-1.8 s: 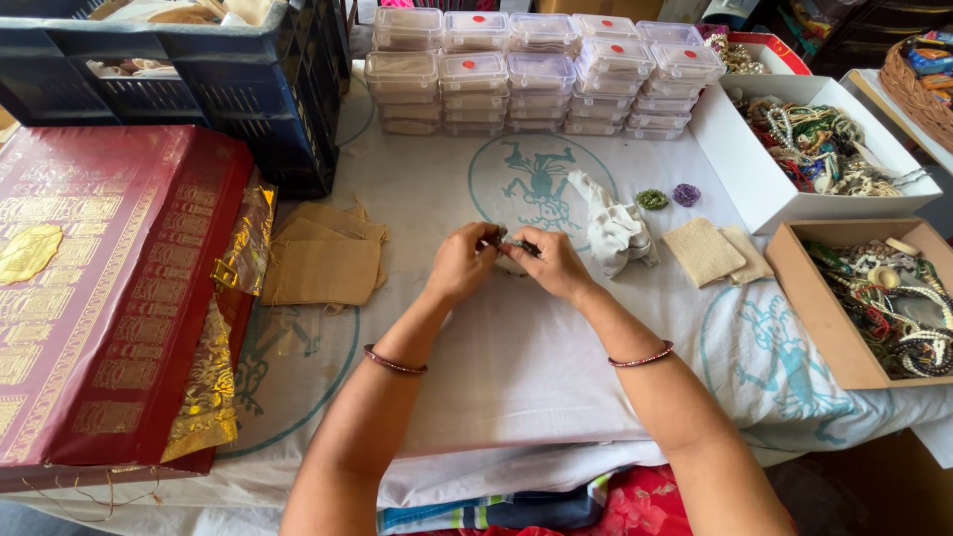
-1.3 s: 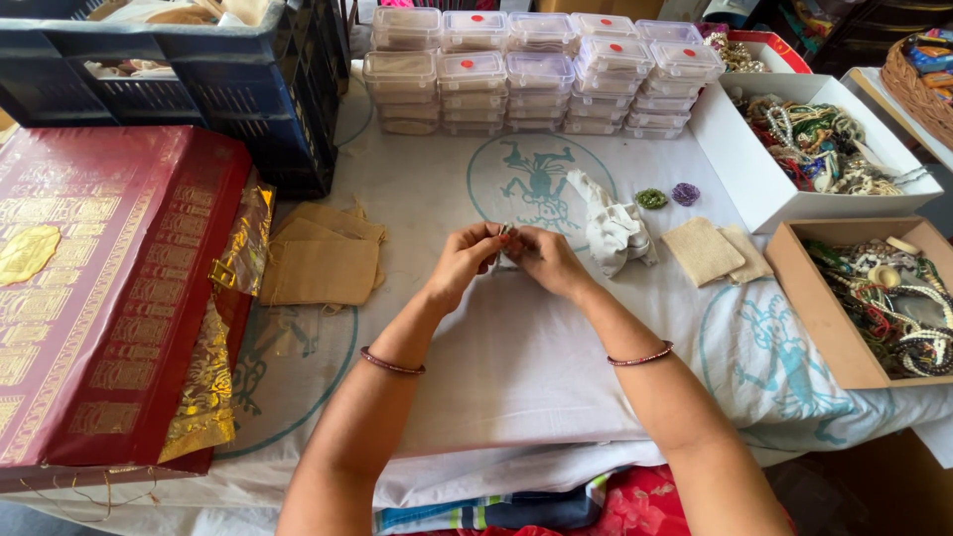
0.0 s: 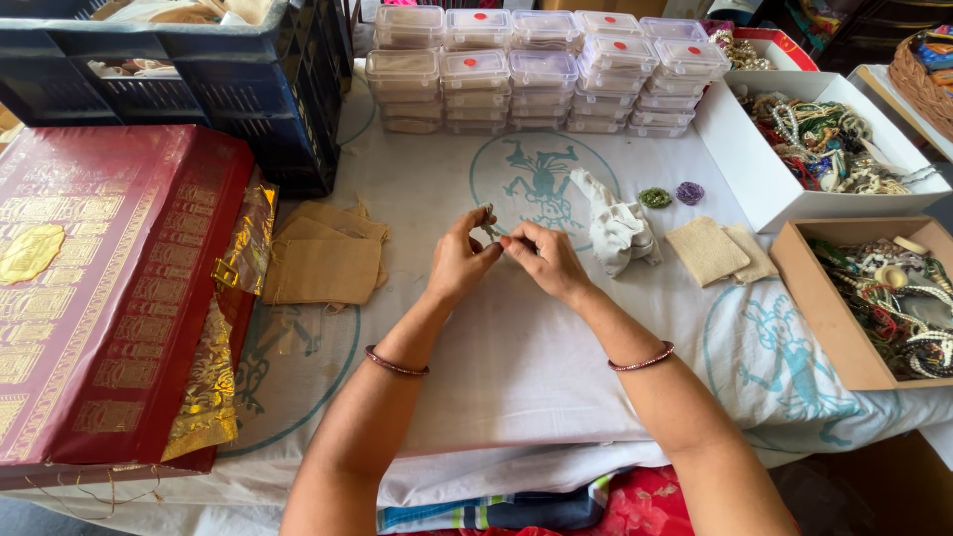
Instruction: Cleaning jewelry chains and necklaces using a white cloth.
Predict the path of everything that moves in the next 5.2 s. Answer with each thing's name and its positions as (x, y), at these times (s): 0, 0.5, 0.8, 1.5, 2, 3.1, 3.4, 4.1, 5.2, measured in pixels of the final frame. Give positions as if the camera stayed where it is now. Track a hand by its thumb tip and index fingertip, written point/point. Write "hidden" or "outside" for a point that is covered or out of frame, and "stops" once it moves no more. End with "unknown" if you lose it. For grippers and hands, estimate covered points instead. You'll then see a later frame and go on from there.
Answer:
left hand: (498, 246)/(483, 208) (498, 232)/(504, 235) (474, 209)/(489, 204) (494, 235)/(501, 232) (487, 244)/(495, 213) (491, 233)/(497, 239) (476, 216)/(488, 211) (508, 252)/(504, 254) (509, 252)/(504, 251)
right hand: (507, 237)/(508, 239) (518, 225)/(524, 231) (499, 248)/(503, 246) (503, 247)/(507, 220) (498, 261)/(493, 249) (516, 225)/(508, 231) (498, 245)/(499, 243) (520, 236)/(518, 230) (536, 216)/(506, 230)

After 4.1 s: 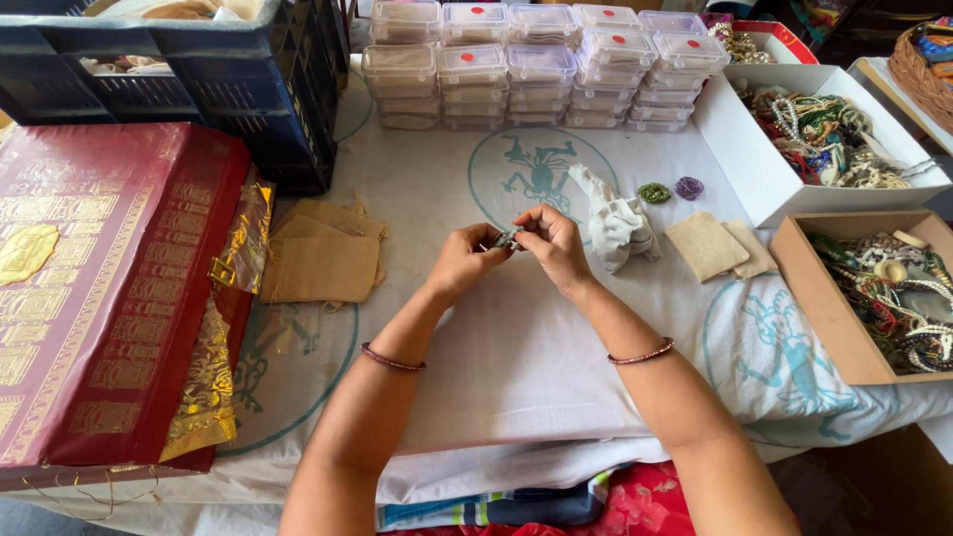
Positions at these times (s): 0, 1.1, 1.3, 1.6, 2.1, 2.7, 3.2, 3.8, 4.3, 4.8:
grey-green bead necklace: (509, 238) (512, 239) (509, 250) (519, 242) (614, 183) (672, 195) (668, 198) stops
white cleaning cloth: (616, 225) (616, 225) (616, 225) (616, 225) (616, 225) (616, 225) (616, 225) (547, 242) (537, 233) (541, 234)
left hand: (509, 248)/(505, 250) (509, 247)/(504, 247) (510, 248)/(504, 244) (513, 249)/(508, 238) (522, 250)/(517, 219) (519, 257)/(519, 230) (519, 259)/(521, 237) (519, 280)/(534, 207) (530, 291)/(532, 244) (532, 292)/(532, 247)
right hand: (520, 232)/(518, 226) (537, 212)/(506, 225) (522, 219)/(503, 230) (520, 228)/(505, 230) (618, 179)/(612, 168) (677, 191)/(675, 179) (645, 205)/(641, 198) (541, 200)/(539, 181) (797, 191)/(804, 181) (885, 288)/(900, 278)

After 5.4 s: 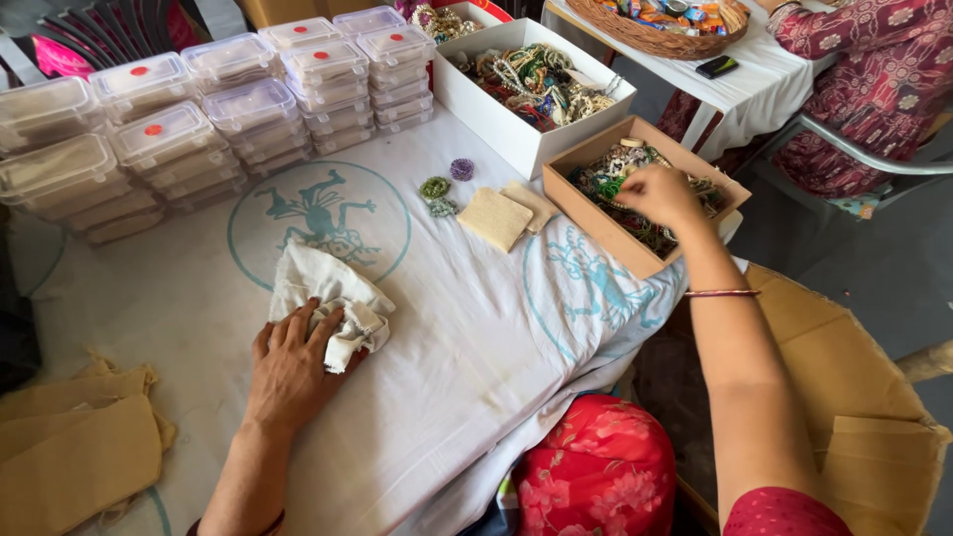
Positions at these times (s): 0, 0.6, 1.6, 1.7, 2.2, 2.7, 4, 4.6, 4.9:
white cleaning cloth: (332, 298) (332, 297) (335, 295) (338, 296) (386, 342) (386, 342) (331, 278) (258, 333) (282, 322)
teal bead necklace: hidden hidden (641, 157) (649, 156) (483, 136) (259, 401) (289, 382) (256, 348) (239, 332)
bright green bead strands: (610, 188) (676, 167) (617, 223) stops
left hand: (358, 357)/(336, 310) (360, 352)/(338, 307) (358, 352)/(340, 304) (362, 351)/(342, 304) (328, 309)/(305, 271) (197, 304)/(204, 295) (293, 415)/(291, 380) (247, 337)/(243, 320) (234, 337)/(225, 321)
right hand: (628, 191)/(624, 181) (724, 130)/(736, 127) (673, 131)/(667, 120) (677, 119)/(671, 112) (544, 82)/(531, 69) (350, 345)/(321, 294) (340, 285)/(344, 270) (293, 320)/(278, 295) (325, 311)/(312, 321)

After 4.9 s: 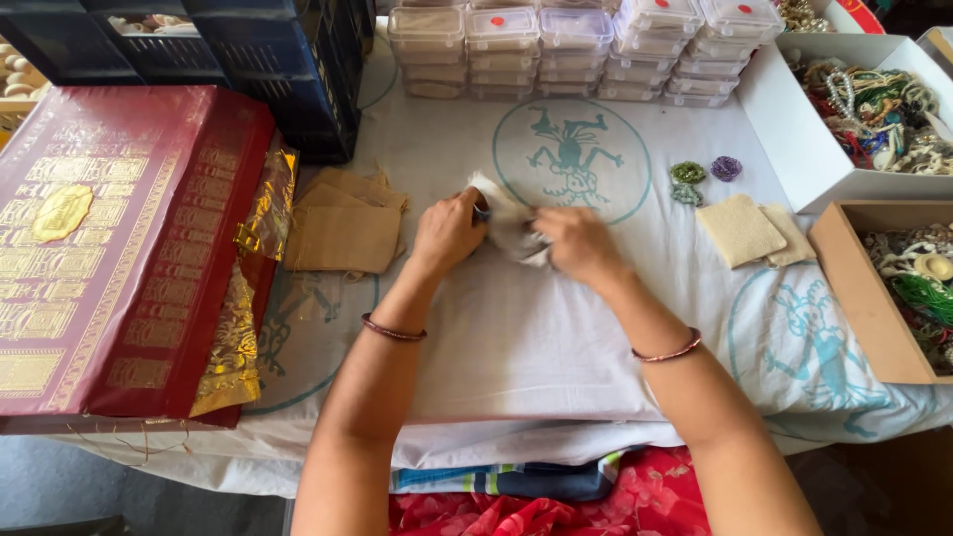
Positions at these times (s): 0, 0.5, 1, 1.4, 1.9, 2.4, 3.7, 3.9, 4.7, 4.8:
white cleaning cloth: (511, 223) (498, 245) (602, 182) (526, 210) (584, 184) (609, 184) (589, 161) (524, 194) (515, 180) (521, 177)
teal bead necklace: (481, 213) (469, 218) (507, 220) (480, 233) (530, 223) (551, 222) (534, 221) (597, 217) (588, 210) (598, 204)
left hand: (475, 216)/(476, 200) (468, 186)/(470, 178) (463, 200)/(470, 193) (464, 209)/(467, 207) (490, 228)/(483, 224) (497, 224)/(482, 222) (485, 217)/(480, 206) (491, 226)/(481, 209) (499, 234)/(494, 219) (498, 229)/(492, 219)
right hand: (546, 232)/(532, 235) (513, 243)/(506, 240) (602, 203)/(595, 202) (534, 238)/(512, 233) (587, 195)/(585, 198) (616, 193)/(612, 197) (579, 171)/(605, 172) (507, 212)/(520, 198) (514, 212)/(511, 202) (520, 218)/(509, 201)

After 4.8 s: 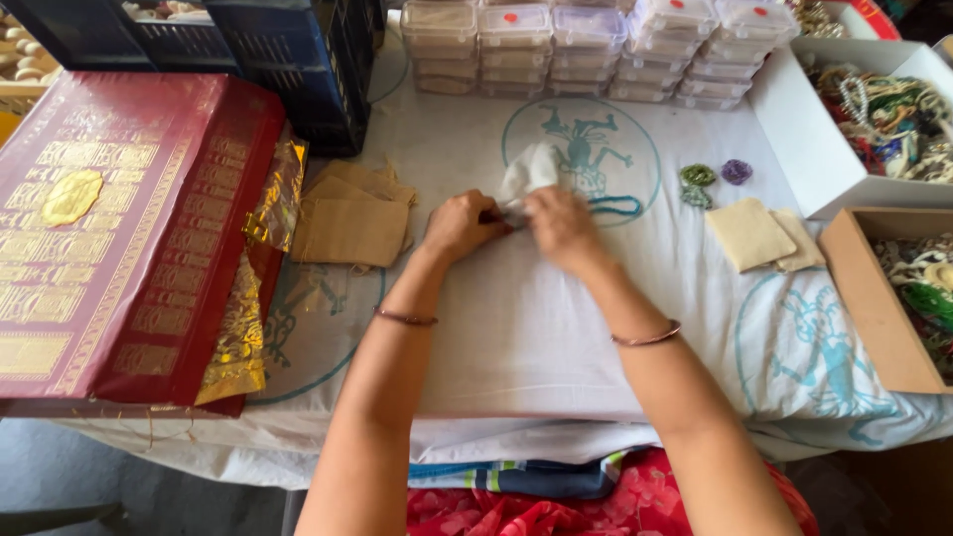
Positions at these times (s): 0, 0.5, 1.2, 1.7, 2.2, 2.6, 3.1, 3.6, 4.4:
white cleaning cloth: (532, 176) (605, 167) (603, 177) (526, 224) (588, 232) (672, 176) (510, 203) (598, 167) (574, 179)
teal bead necklace: (608, 205) (542, 215) (535, 203) (578, 204) (520, 207) (538, 207) (569, 209) (537, 200) (528, 204)
left hand: (506, 227)/(501, 217) (508, 227)/(498, 219) (473, 198)/(472, 192) (505, 210)/(510, 200) (470, 187)/(467, 181) (469, 198)/(470, 193) (468, 208)/(471, 196) (477, 208)/(473, 194) (485, 211)/(476, 204)
right hand: (529, 217)/(519, 200) (576, 183)/(595, 162) (596, 200)/(605, 186) (511, 230)/(513, 189) (565, 236)/(573, 218) (667, 190)/(671, 170) (515, 242)/(506, 194) (617, 183)/(613, 154) (576, 199)/(589, 193)

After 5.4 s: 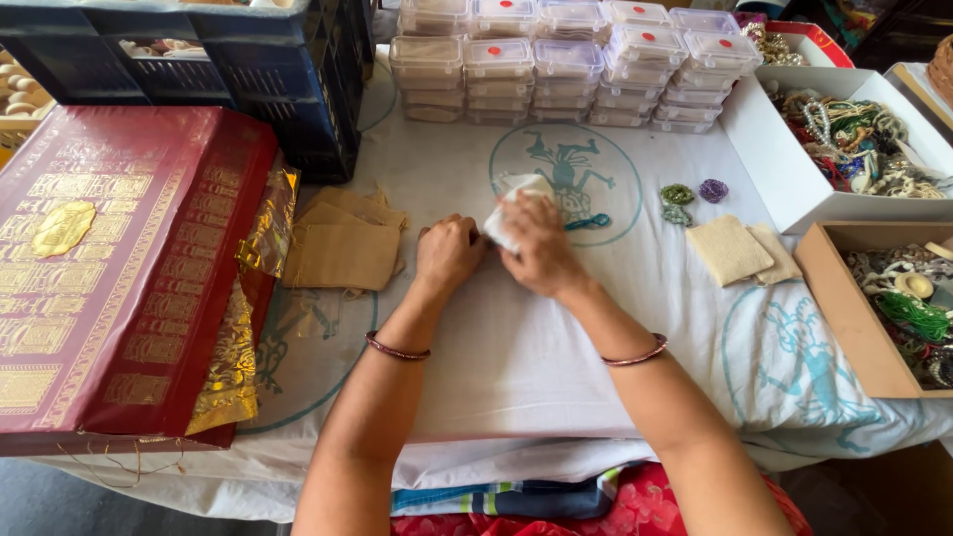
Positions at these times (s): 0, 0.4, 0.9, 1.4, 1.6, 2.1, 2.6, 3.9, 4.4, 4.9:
white cleaning cloth: (517, 208) (596, 199) (536, 210) (528, 208) (520, 221) (552, 188) (561, 207) (533, 214) (620, 198) (623, 210)
teal bead necklace: (582, 223) (533, 230) (581, 221) (508, 239) (580, 220) (519, 233) (510, 235) (507, 239) (559, 225) (552, 235)
left hand: (486, 239)/(473, 241) (481, 239)/(469, 240) (476, 242)/(471, 237) (475, 231)/(472, 226) (475, 237)/(476, 225) (476, 236)/(474, 232) (476, 236)/(474, 233) (480, 242)/(474, 237) (500, 233)/(497, 230) (496, 259)/(492, 257)
right hand: (519, 229)/(526, 192) (582, 219)/(579, 204) (521, 244)/(514, 233) (539, 216)/(543, 208) (508, 247)/(505, 233) (563, 204)/(569, 197) (544, 227)/(548, 217) (530, 231)/(532, 227) (614, 216)/(615, 204) (617, 218)/(623, 210)

